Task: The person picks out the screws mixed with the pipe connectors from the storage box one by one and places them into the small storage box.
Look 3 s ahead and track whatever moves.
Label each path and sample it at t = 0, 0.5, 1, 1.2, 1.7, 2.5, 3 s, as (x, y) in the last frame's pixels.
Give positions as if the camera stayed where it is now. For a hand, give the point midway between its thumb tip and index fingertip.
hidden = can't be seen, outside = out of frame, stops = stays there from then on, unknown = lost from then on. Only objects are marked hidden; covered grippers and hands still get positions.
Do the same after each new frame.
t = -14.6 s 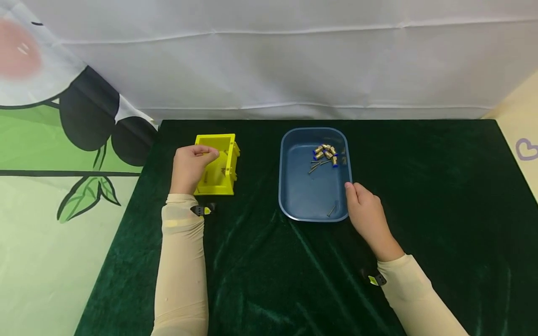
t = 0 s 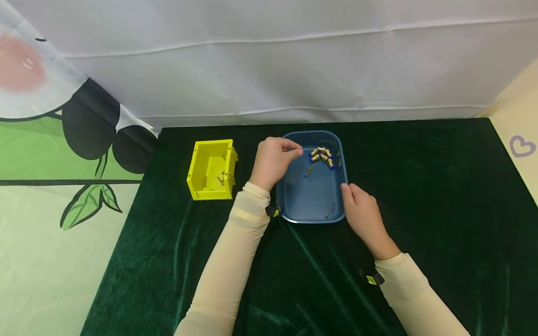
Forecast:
left hand: (294, 150) (306, 149) (307, 161) (307, 163) (308, 160) (301, 167) unknown

